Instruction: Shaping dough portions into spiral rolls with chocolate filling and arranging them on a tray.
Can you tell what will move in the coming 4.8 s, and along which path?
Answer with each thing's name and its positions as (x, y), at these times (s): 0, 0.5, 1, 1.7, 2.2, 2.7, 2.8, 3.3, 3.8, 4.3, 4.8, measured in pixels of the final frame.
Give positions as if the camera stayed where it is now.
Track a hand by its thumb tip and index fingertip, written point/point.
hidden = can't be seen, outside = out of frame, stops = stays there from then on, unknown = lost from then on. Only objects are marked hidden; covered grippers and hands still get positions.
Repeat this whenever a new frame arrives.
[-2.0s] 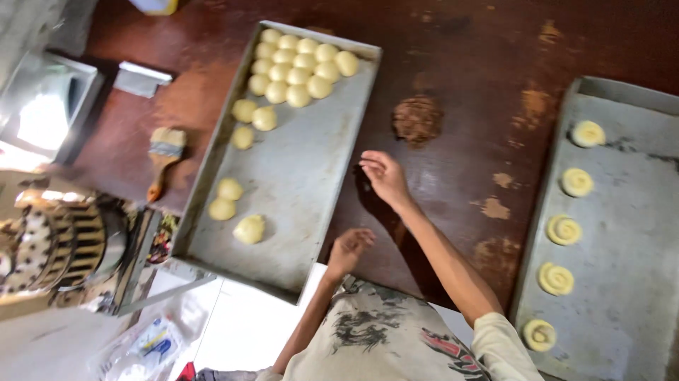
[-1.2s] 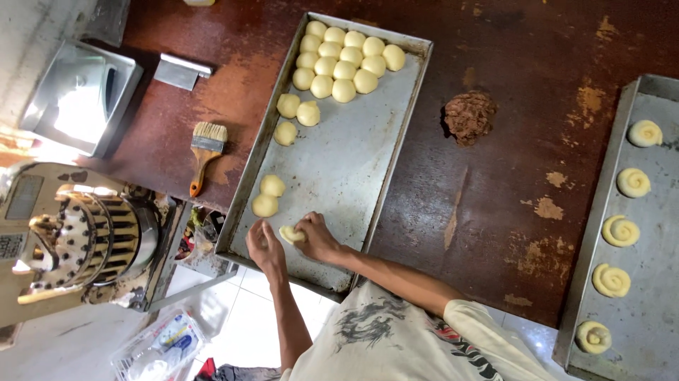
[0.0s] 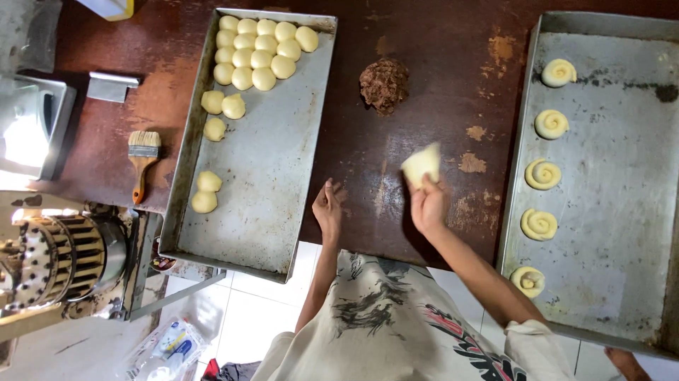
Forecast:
pale yellow dough portion: (421, 166) (379, 192) (384, 194) (383, 191) (382, 190) (383, 190) (384, 190) (382, 192) (383, 192) (387, 191) (374, 189)
small piece of chocolate filling: hidden hidden hidden hidden (401, 88) (409, 82) (409, 84) (407, 83) (423, 92) (412, 135) (381, 183)
left hand: (328, 184)/(330, 179) (396, 214)/(382, 180) (373, 209)/(363, 180) (373, 200)/(365, 180) (371, 199)/(365, 179) (372, 198)/(365, 179) (372, 198)/(365, 179) (370, 198)/(363, 179) (370, 198)/(363, 180) (373, 198)/(366, 179) (373, 200)/(361, 174)
right hand: (413, 185)/(413, 168) (400, 231)/(382, 202) (401, 119)/(409, 94) (400, 95)/(391, 78) (395, 91)/(397, 79) (415, 78)/(413, 72) (413, 83)/(412, 77) (403, 87)/(407, 80) (420, 94)/(420, 89) (414, 135)/(411, 128) (383, 189)/(382, 182)

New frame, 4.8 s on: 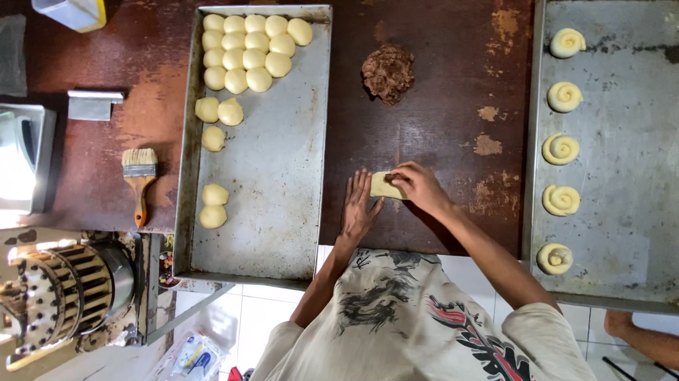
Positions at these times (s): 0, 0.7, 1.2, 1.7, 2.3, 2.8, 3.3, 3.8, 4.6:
pale yellow dough portion: (387, 186) (386, 189) (385, 188) (386, 186) (403, 188) (392, 192) stops
left hand: (384, 196)/(369, 171) (409, 201)/(394, 177) (411, 205)/(399, 179) (408, 205)/(402, 177) (389, 173)/(396, 167) (386, 182)/(386, 176) (385, 176)/(390, 174) (381, 195)/(391, 176) (392, 203)/(390, 187)
right hand: (393, 184)/(391, 177) (407, 189)/(400, 180) (410, 192)/(404, 185) (412, 186)/(408, 183) (418, 135)/(407, 136) (408, 185)/(405, 177) (412, 194)/(410, 182) (410, 204)/(403, 177) (398, 216)/(399, 190)

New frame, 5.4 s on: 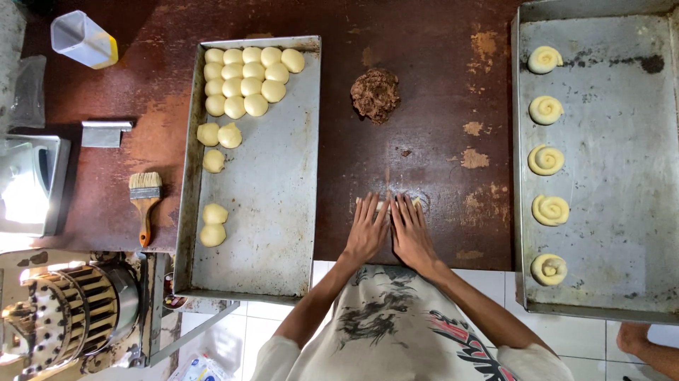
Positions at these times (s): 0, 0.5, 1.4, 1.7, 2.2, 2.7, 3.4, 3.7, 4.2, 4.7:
pale yellow dough portion: (386, 205) (389, 216) (402, 226) (400, 203) (399, 216) (401, 180) (399, 201) (399, 189) (400, 228) (398, 206)
left hand: (388, 221)/(385, 198) (386, 225)/(384, 203) (407, 248)/(404, 215) (392, 185)/(405, 167) (403, 246)/(399, 207) (400, 161)/(392, 134) (391, 195)/(377, 169) (392, 181)/(388, 157) (409, 257)/(412, 228) (407, 215)/(395, 182)
right hand: (395, 227)/(395, 200) (396, 228)/(397, 204) (388, 238)/(409, 208) (385, 187)/(414, 161) (387, 232)/(406, 207) (400, 147)/(433, 126) (407, 186)/(438, 166) (402, 166)/(428, 136) (390, 252)/(400, 217) (388, 193)/(407, 172)

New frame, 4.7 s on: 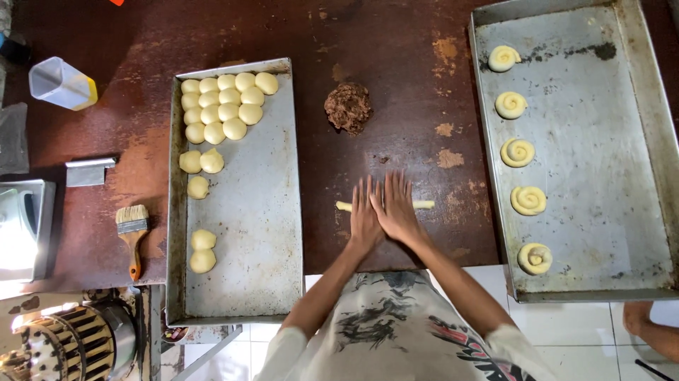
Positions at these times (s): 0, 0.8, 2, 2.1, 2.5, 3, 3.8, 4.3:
pale yellow dough portion: (385, 205) (380, 194) (389, 226) (390, 230) (387, 187) (397, 234) (395, 213) (394, 210)
left hand: (395, 214)/(380, 182) (369, 182)/(354, 160) (360, 241)/(351, 217) (359, 243)/(350, 220) (344, 174)/(328, 155) (347, 243)/(336, 223) (347, 213)/(346, 196) (343, 216)/(342, 208)
right hand: (374, 193)/(391, 171) (382, 173)/(403, 146) (413, 241)/(429, 214) (413, 247)/(431, 220) (419, 157)/(449, 133) (432, 250)/(453, 224) (441, 212)/(456, 186) (445, 212)/(443, 204)

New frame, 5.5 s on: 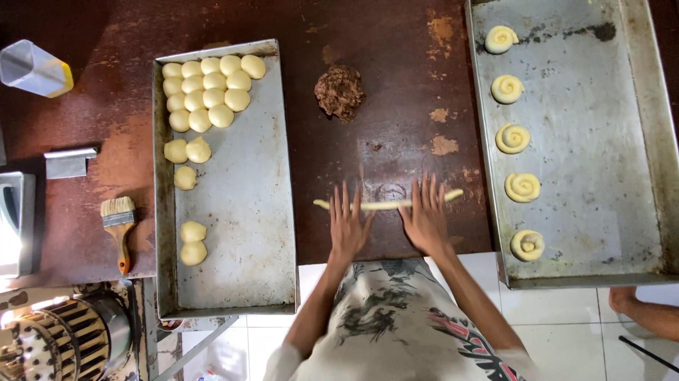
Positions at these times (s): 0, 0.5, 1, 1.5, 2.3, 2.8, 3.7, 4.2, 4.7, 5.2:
pale yellow dough portion: (387, 205) (385, 189) (388, 223) (389, 185) (389, 172) (390, 214) (400, 221) (397, 209) (384, 206) (386, 206)
left hand: (374, 212)/(356, 186) (346, 178)/(335, 159) (342, 233)/(330, 212) (328, 174)/(317, 155) (331, 162)/(321, 144) (336, 228)/(320, 208) (368, 232)/(371, 217) (376, 217)/(379, 199) (366, 217)/(366, 202) (374, 216)/(373, 203)
right hand: (400, 205)/(417, 179) (410, 163)/(441, 142) (424, 233)/(450, 210) (435, 166)/(460, 141) (436, 144)/(450, 120) (450, 212)/(472, 190) (428, 230)/(421, 213) (416, 220)/(410, 203) (407, 213)/(401, 196) (405, 215)/(397, 197)

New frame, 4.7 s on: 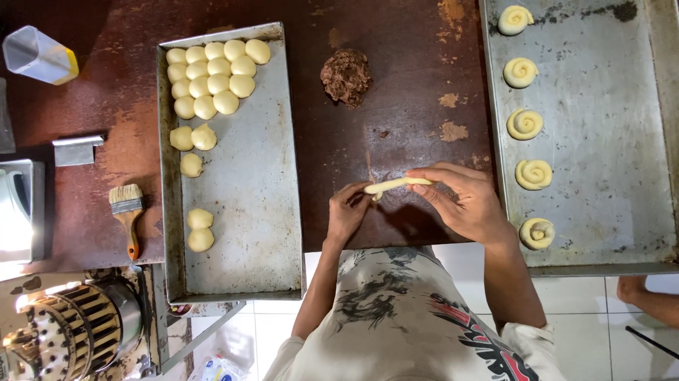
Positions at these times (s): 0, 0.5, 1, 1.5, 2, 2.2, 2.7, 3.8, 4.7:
pale yellow dough portion: (392, 184) (394, 185) (382, 176) (381, 182) (380, 192) (378, 188) stops
left hand: (373, 197)/(372, 182) (380, 198)/(380, 185) (369, 181)/(364, 162) (401, 213)/(402, 189) (373, 194)/(368, 189) (373, 191)/(364, 180) (372, 184)/(371, 164) (362, 185)/(359, 173) (375, 186)/(369, 173)
right hand: (416, 189)/(410, 172) (413, 191)/(406, 173) (401, 176)/(397, 157) (402, 206)/(400, 209) (363, 179)/(362, 176) (365, 173)/(363, 168) (384, 172)/(380, 168) (369, 173)/(364, 170) (384, 181)/(383, 176)

